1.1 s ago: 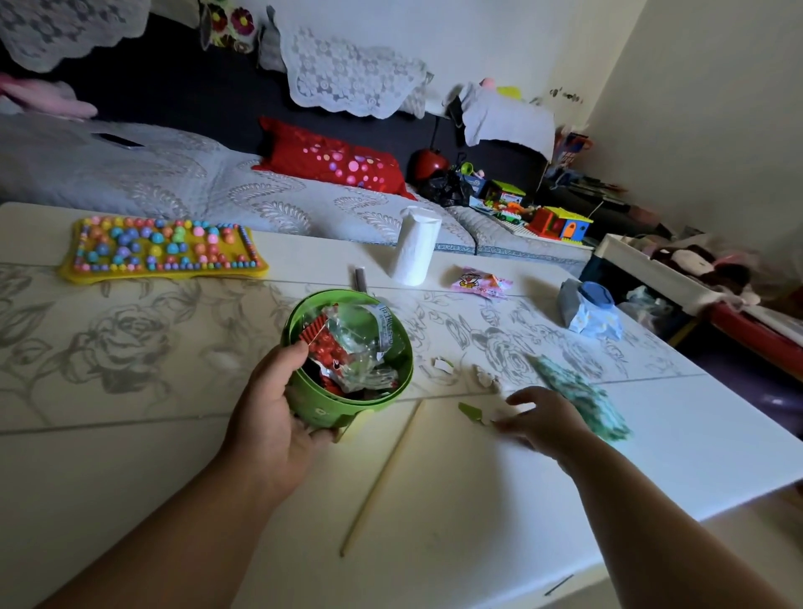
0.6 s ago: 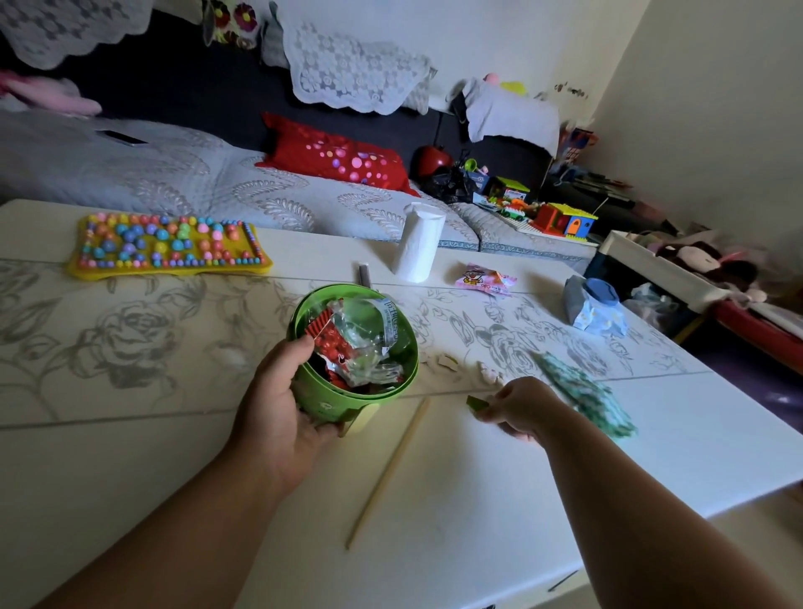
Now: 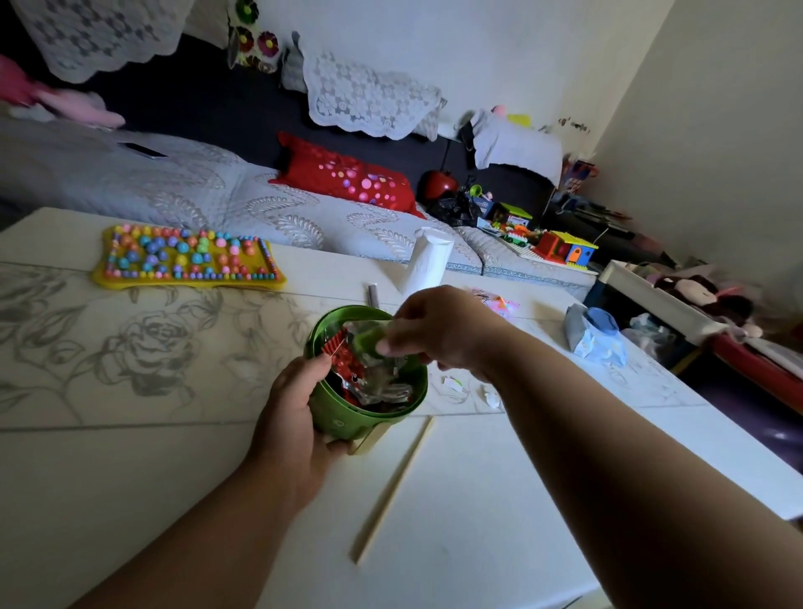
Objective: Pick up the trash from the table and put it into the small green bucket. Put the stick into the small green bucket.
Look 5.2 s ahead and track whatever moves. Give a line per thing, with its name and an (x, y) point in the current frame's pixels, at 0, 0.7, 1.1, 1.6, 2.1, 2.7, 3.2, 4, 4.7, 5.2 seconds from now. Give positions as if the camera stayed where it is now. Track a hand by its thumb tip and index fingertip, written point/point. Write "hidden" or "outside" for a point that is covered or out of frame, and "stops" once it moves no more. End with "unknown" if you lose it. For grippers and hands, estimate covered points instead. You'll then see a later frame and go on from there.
small green bucket: (365, 379) (341, 370) (340, 363) (337, 365) (317, 362) (307, 357) (304, 355) (292, 352) (259, 353) (160, 337)
crumpled white paper: (491, 397) (491, 397) (495, 389) (450, 331) (323, 344) (314, 339) (310, 338) (297, 335) (262, 333) (167, 315)
small curled white scrap: (453, 387) (453, 387) (453, 387) (453, 387) (453, 387) (453, 387) (445, 389) (425, 381) (229, 323) (113, 307)
left hand: (330, 351)/(339, 347) (306, 344)/(323, 344) (300, 339)/(321, 339) (299, 341)/(316, 341) (279, 337)/(298, 334) (269, 333)/(290, 330) (265, 333)/(284, 329) (251, 330)/(270, 326) (219, 330)/(240, 329) (107, 314)/(136, 310)
right hand: (377, 348)/(389, 342) (503, 390)/(510, 395) (486, 393)/(497, 406) (446, 337)/(451, 348) (457, 339)/(454, 349) (448, 383)/(446, 377) (444, 386)/(449, 383) (422, 377)/(428, 381) (256, 295)/(270, 313) (395, 464)/(409, 457)

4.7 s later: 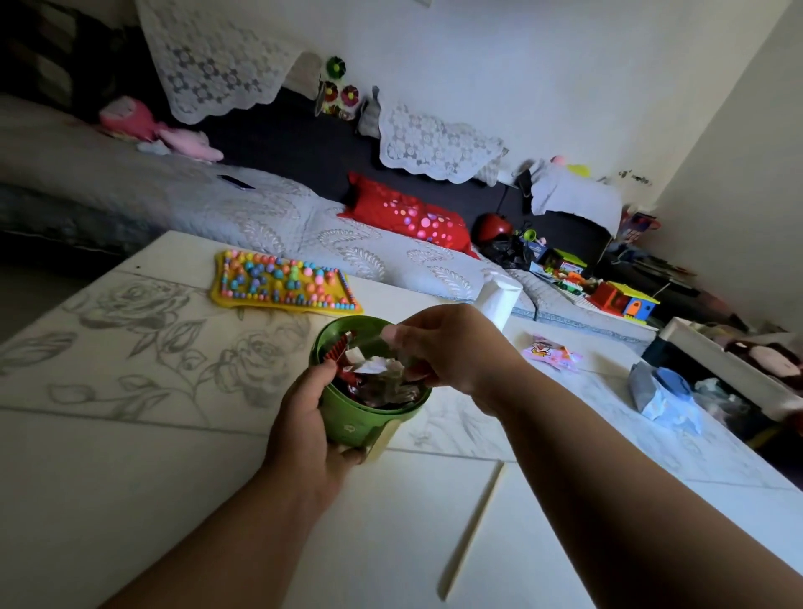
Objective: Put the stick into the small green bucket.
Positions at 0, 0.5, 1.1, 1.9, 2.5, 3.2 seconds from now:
small green bucket: (369, 383) (294, 360) (224, 363) (247, 371) (244, 366) (330, 403)
wooden stick: (474, 529) (472, 529) (440, 404) (315, 319) (322, 336) (398, 378)
crumpled white paper: (374, 365) (302, 342) (235, 341) (240, 355) (242, 343) (331, 381)
small curled white scrap: (355, 355) (272, 332) (196, 330) hidden hidden hidden
left hand: (339, 359)/(353, 359) (259, 336)/(277, 335) (180, 335)/(201, 335) (201, 347)/(216, 339) (205, 347)/(222, 341) (300, 368)/(284, 357)
right hand: (382, 333)/(388, 349) (473, 506)/(489, 501) (453, 367)/(454, 367) (342, 315)/(330, 316) (319, 343)/(316, 348) (390, 404)/(370, 388)

